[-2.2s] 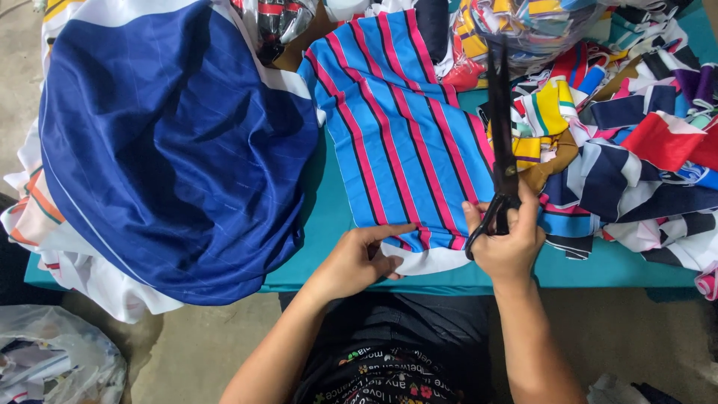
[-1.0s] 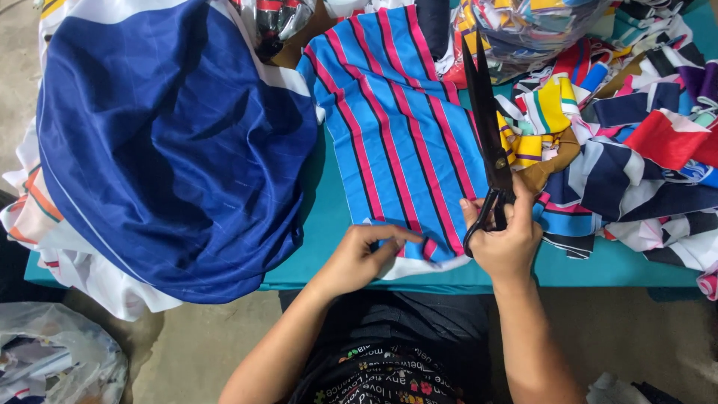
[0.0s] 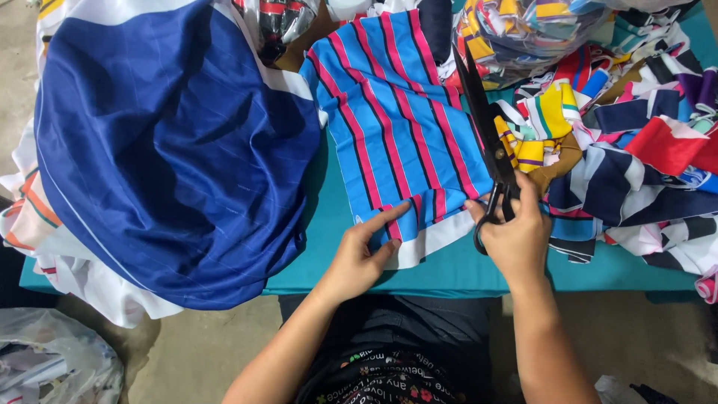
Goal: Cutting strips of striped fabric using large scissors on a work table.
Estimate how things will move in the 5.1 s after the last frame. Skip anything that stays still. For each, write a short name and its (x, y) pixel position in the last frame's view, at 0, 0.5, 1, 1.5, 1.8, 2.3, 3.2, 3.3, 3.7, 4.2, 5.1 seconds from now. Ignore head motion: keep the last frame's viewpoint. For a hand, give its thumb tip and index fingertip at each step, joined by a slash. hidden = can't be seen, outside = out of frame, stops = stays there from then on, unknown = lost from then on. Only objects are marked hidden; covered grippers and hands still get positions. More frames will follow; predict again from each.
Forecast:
large black scissors: (497, 155) (506, 152) (502, 157) (470, 160) (455, 168) (478, 160) (555, 143) (528, 150) (501, 156) (520, 147) (510, 153)
left hand: (395, 241)/(411, 201) (400, 249)/(421, 216) (393, 236)/(406, 205) (417, 236)/(411, 186) (411, 237)/(402, 186) (394, 236)/(396, 196) (404, 236)/(422, 211) (404, 233)/(425, 213) (399, 223)/(413, 192) (406, 236)/(414, 181) (390, 226)/(408, 194)
right hand: (467, 204)/(505, 173) (472, 197)/(513, 168) (473, 200)/(511, 171) (441, 218)/(462, 184) (453, 220)/(474, 185) (462, 209)/(491, 175) (503, 192)/(549, 159) (486, 203)/(528, 167) (474, 205)/(510, 168) (484, 197)/(522, 162) (478, 203)/(515, 164)

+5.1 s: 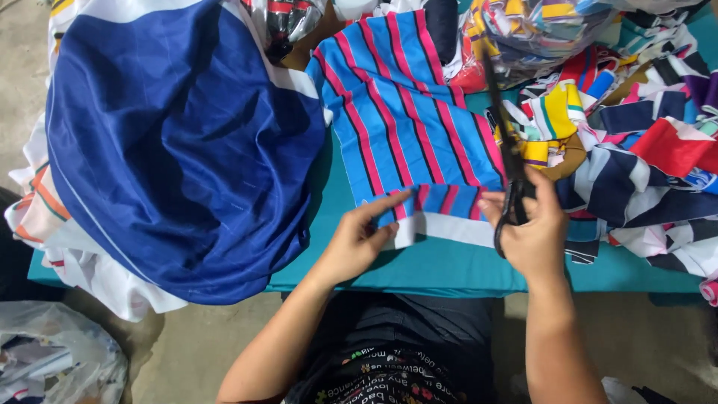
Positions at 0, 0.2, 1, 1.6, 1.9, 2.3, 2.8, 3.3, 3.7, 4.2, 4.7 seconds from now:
large black scissors: (512, 153) (493, 155) (480, 166) (511, 165) (496, 159) (502, 195) (446, 238) (423, 233) (421, 229) (411, 224) (406, 213)
blue and pink striped fabric: (408, 128) (405, 126) (404, 128) (407, 127) (406, 125) (405, 120) (405, 97) (396, 91) stops
left hand: (392, 226)/(410, 193) (389, 211)/(400, 174) (397, 211)/(411, 189) (406, 211)/(414, 174) (406, 213)/(411, 172) (402, 192)/(401, 146) (401, 122)/(403, 83) (375, 118)/(376, 82) (376, 124)/(380, 85) (379, 134)/(382, 83) (385, 144)/(389, 86)
right hand: (479, 203)/(517, 164) (474, 205)/(506, 167) (460, 212)/(488, 174) (476, 218)/(511, 178) (474, 210)/(508, 174) (486, 261)/(491, 203) (490, 314)/(442, 255) (453, 300)/(418, 252) (448, 291)/(415, 245) (423, 285)/(406, 242) (404, 279)/(398, 238)

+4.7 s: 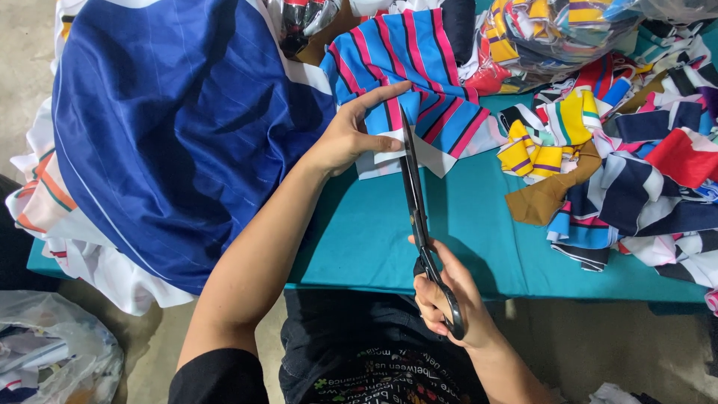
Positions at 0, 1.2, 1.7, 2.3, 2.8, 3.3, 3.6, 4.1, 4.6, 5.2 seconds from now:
left hand: (401, 145)/(407, 87) (407, 158)/(412, 87) (410, 160)/(414, 86) (410, 165)/(416, 90) (401, 123)/(409, 95) (403, 138)/(407, 87) (405, 146)/(408, 85) (407, 152)/(409, 85) (406, 153)/(410, 86) (400, 132)/(404, 91)
right hand: (415, 282)/(409, 241) (409, 275)/(407, 240) (413, 271)/(409, 235) (409, 273)/(409, 238) (410, 275)/(406, 240) (420, 297)/(411, 228) (427, 278)/(414, 224) (421, 276)/(415, 223) (410, 277)/(414, 221) (414, 280)/(414, 226)

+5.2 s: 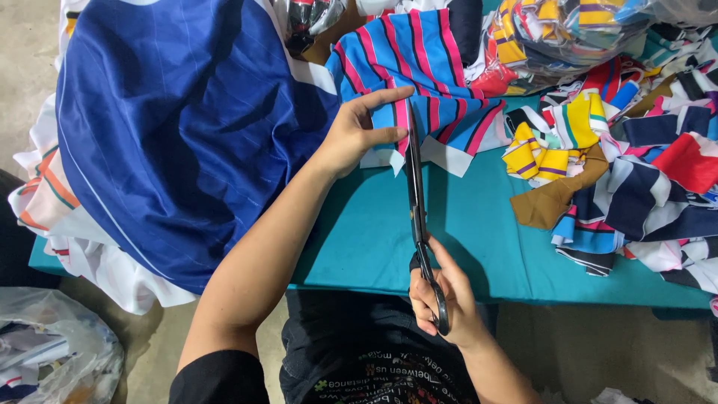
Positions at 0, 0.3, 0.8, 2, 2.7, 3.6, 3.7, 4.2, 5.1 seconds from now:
left hand: (405, 132)/(410, 91) (409, 143)/(415, 87) (413, 151)/(418, 87) (403, 127)/(406, 85) (413, 149)/(416, 82) (404, 126)/(408, 88) (405, 131)/(409, 87) (408, 134)/(413, 87) (412, 146)/(413, 78)

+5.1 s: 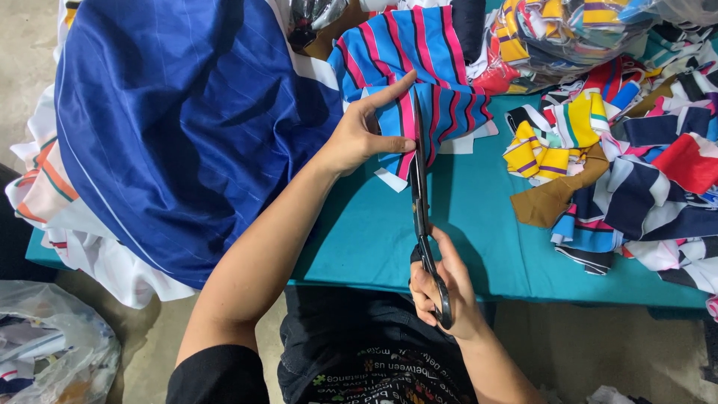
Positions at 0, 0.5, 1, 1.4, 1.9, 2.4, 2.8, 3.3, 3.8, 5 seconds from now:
left hand: (413, 144)/(415, 77) (414, 148)/(418, 78) (416, 150)/(418, 76) (409, 127)/(412, 76) (410, 140)/(415, 82) (412, 147)/(416, 80) (398, 101)/(404, 82) (410, 134)/(413, 76) (414, 145)/(413, 73) (414, 150)/(415, 75)

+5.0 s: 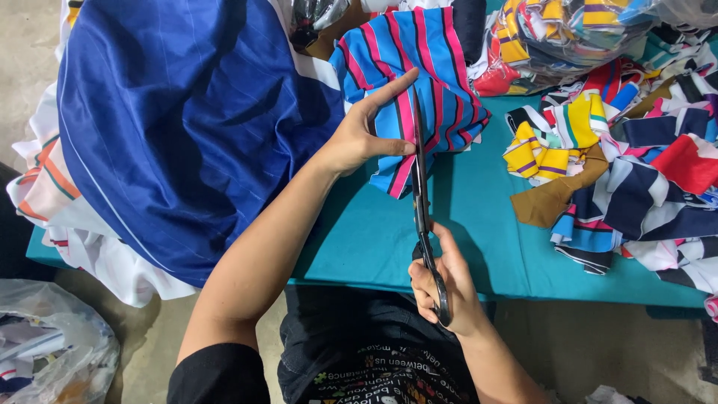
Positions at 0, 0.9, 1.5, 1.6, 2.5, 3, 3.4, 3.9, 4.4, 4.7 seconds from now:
left hand: (415, 149)/(416, 75) (411, 126)/(414, 73) (411, 134)/(415, 74) (412, 137)/(415, 75) (405, 116)/(409, 76) (413, 142)/(415, 75) (413, 138)/(419, 78) (409, 118)/(414, 81) (410, 135)/(415, 75) (412, 140)/(415, 74)

